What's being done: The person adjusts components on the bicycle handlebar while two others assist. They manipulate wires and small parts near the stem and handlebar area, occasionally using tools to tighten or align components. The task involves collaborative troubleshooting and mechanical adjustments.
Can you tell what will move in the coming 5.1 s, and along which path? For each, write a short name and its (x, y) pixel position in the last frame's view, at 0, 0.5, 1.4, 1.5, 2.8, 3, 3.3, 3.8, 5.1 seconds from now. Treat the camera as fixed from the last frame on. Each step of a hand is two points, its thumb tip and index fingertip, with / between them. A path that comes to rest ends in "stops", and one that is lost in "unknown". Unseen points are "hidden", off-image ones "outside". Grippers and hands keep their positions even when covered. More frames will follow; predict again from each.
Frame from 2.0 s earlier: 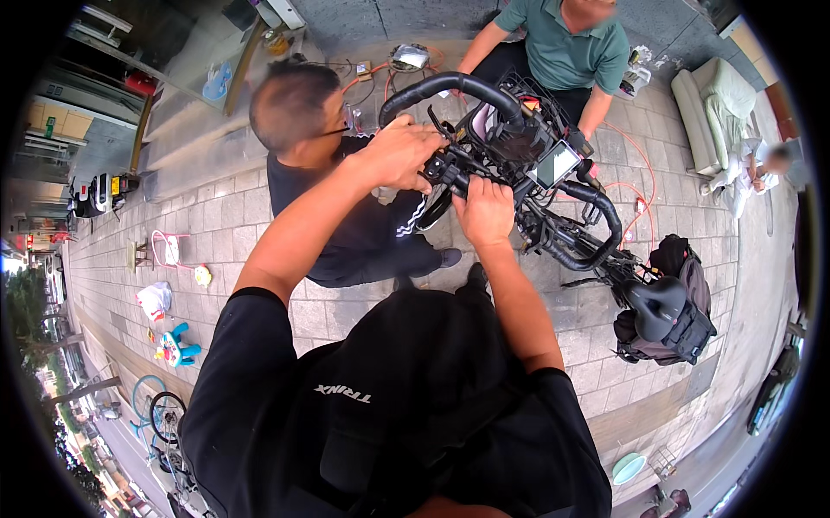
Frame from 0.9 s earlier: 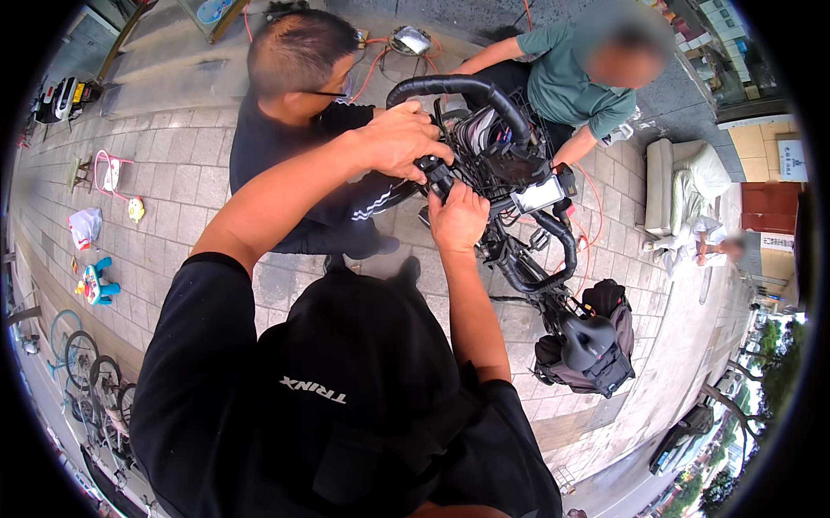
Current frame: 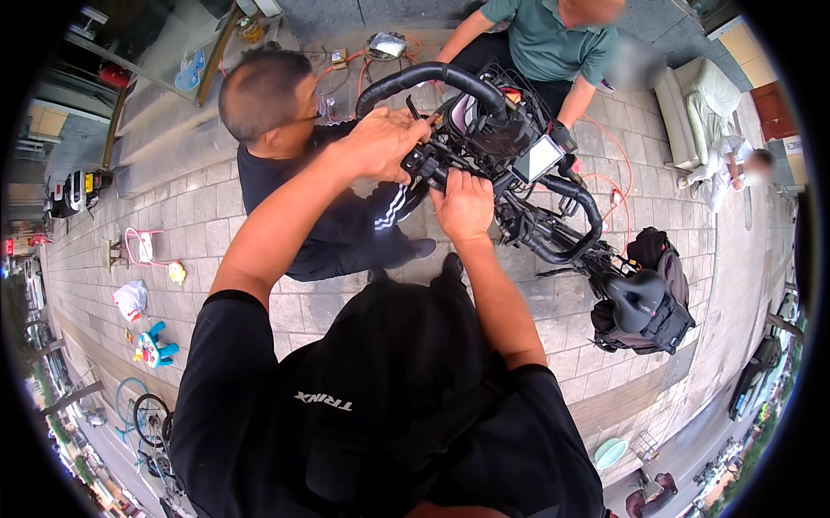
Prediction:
left hand: (405, 181)/(421, 140) (394, 169)/(420, 138) (427, 171)/(422, 146) (426, 170)/(420, 146) (417, 181)/(422, 145) (405, 173)/(424, 143) (399, 170)/(423, 143) (403, 164)/(420, 142) (401, 163)/(422, 140)
right hand: (435, 192)/(451, 176) (432, 194)/(447, 176) (434, 192)/(450, 176) (434, 193)/(451, 176) (433, 190)/(449, 179) (429, 190)/(450, 167) (420, 180)/(442, 152) (421, 177)/(442, 156) (449, 184)/(449, 171)

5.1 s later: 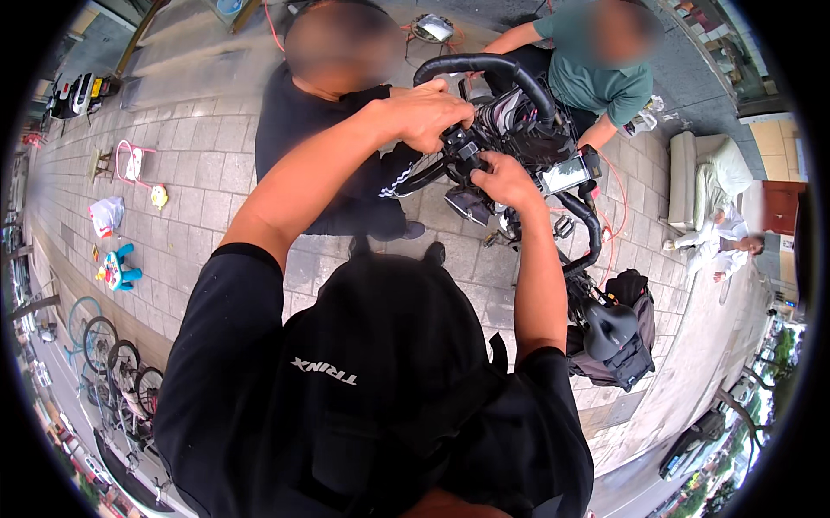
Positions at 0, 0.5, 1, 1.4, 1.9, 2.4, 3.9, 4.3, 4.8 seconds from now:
left hand: (434, 141)/(460, 126) (435, 144)/(459, 127) (436, 144)/(459, 128) (438, 143)/(459, 128) (436, 146)/(456, 127) (436, 150)/(457, 128) (433, 156)/(442, 138) (434, 127)/(448, 124) (437, 124)/(447, 122)
right hand: (472, 175)/(472, 163) (438, 214)/(449, 204) (452, 157)/(476, 145) (459, 161)/(480, 150) (465, 173)/(483, 162) (451, 197)/(468, 176) (449, 155)/(463, 122) (454, 155)/(462, 126) (450, 155)/(485, 123)

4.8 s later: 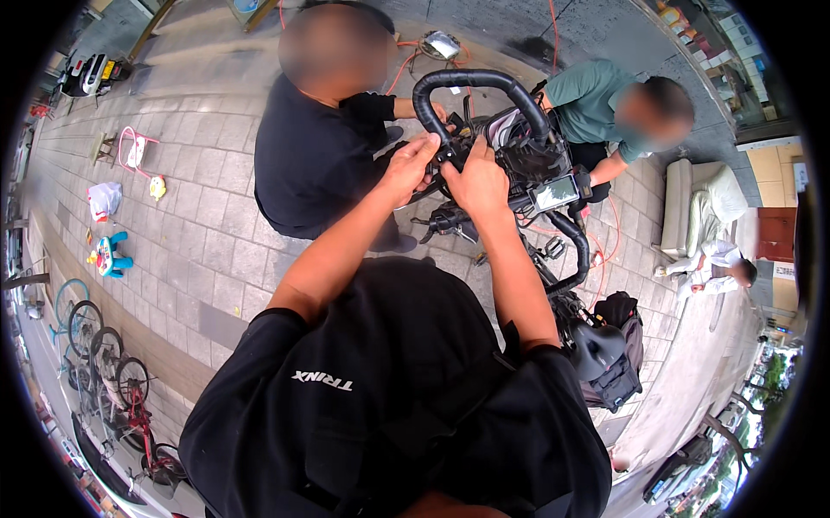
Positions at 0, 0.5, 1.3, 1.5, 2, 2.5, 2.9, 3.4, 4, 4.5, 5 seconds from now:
black touring bicycle with butterfly handlebar: (521, 199) (522, 204) (528, 201) (529, 205) (533, 201) (537, 203) (538, 201) (535, 201) (526, 206) (530, 206) (540, 206)
black brake and shift lever: (451, 153) (460, 154) (464, 152) (463, 153) (465, 153) (471, 156) (472, 156) (477, 160) (477, 164) (475, 153) (482, 161)
left hand: (437, 135)/(447, 135) (448, 133)/(450, 150) (456, 133)/(455, 139) (453, 132)/(454, 137) (456, 132)/(457, 136) (463, 134)/(455, 146) (462, 133)/(455, 141) (460, 131)/(464, 135) (465, 151)/(462, 136) (464, 142)/(466, 144) (458, 140)/(469, 142)
right hand: (447, 167)/(484, 137) (448, 170)/(496, 137) (458, 170)/(494, 134) (454, 172)/(497, 139) (457, 170)/(497, 139) (463, 171)/(501, 144) (467, 177)/(505, 154) (476, 194)/(503, 165) (481, 180)/(495, 171) (484, 158)/(493, 157) (496, 163)/(505, 158)

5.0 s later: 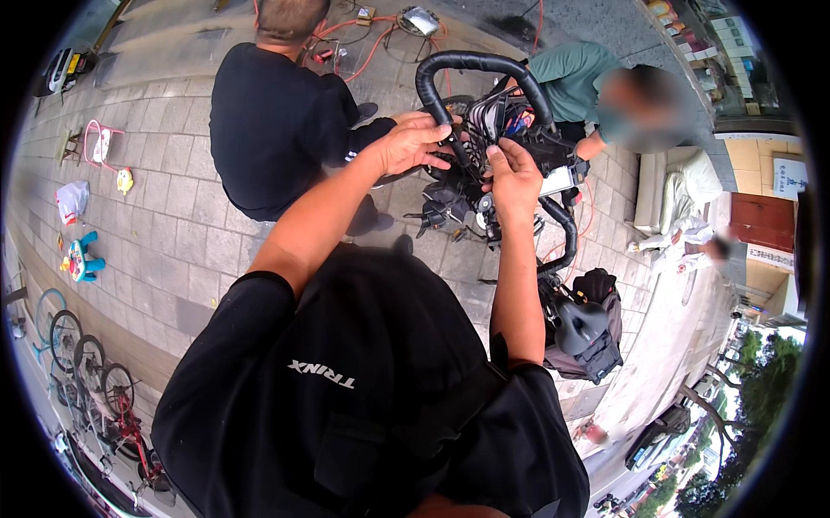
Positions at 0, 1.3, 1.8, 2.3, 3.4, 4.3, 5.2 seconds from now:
black brake and shift lever: (475, 145) (469, 142) (466, 147) (450, 151) (444, 132) (444, 135) (460, 160)
left hand: (452, 123)/(461, 124) (452, 135)/(452, 131) (458, 141)/(452, 135) (451, 146)/(447, 147) (428, 135)/(437, 127) (426, 143)/(437, 137) (453, 163)/(459, 152)
right hand: (490, 147)/(497, 142) (477, 145)/(479, 141) (476, 143)/(479, 141) (469, 149)/(473, 146) (452, 140)/(455, 130) (457, 144)/(461, 135) (473, 151)/(473, 149)

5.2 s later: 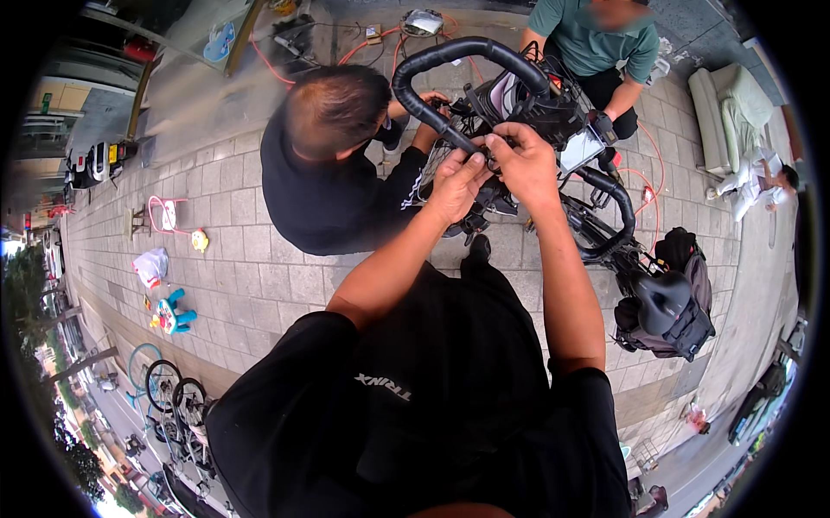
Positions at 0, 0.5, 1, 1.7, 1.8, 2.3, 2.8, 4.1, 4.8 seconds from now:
black brake and shift lever: (485, 149) (496, 149) (502, 154) (496, 179) (496, 187) (495, 192) (485, 200) (468, 173) (481, 196)
left hand: (479, 154)/(485, 141) (490, 151)/(494, 138) (509, 166)/(507, 155) (488, 184)/(494, 168) (493, 191)/(499, 175) (497, 200)/(501, 180) (477, 193)/(482, 181) (482, 149)/(476, 154) (471, 162)/(476, 183)
right hand: (492, 137)/(493, 134) (498, 130)/(500, 127) (502, 132)/(505, 129) (500, 178)/(506, 155) (503, 195)/(507, 169) (514, 179)/(514, 170) (515, 196)/(505, 181) (465, 205)/(459, 189) (507, 171)/(522, 135)

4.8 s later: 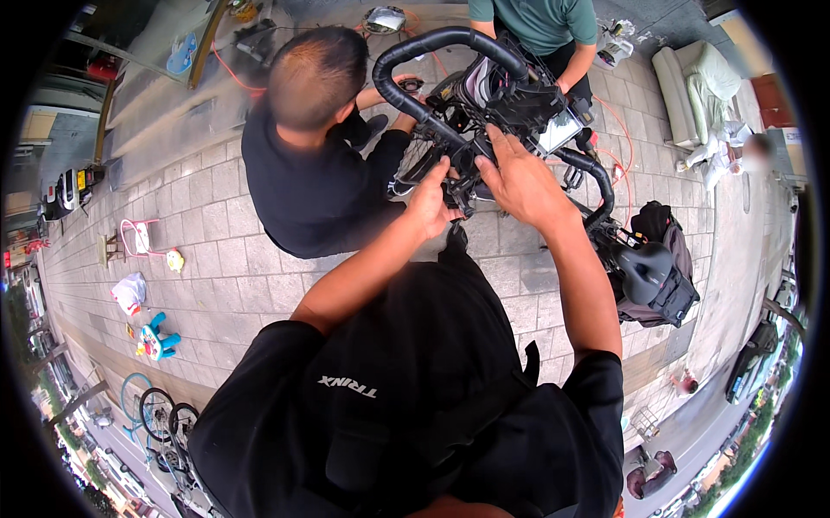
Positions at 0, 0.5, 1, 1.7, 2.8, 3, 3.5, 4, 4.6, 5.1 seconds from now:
left hand: (446, 157)/(453, 176) (463, 164)/(466, 179) (467, 163)/(475, 169) (457, 161)/(472, 162) (468, 164)/(483, 152) (466, 163)/(480, 149) (469, 167)/(481, 160) (468, 168)/(479, 163) stops
right hand: (485, 162)/(497, 127) (482, 167)/(489, 142) (480, 157)/(479, 137) (469, 164)/(497, 151) (470, 162)/(484, 142) (469, 156)/(481, 147) (460, 152)/(476, 133) (451, 148)/(467, 124) (448, 141)/(470, 127) (445, 131)/(462, 117)

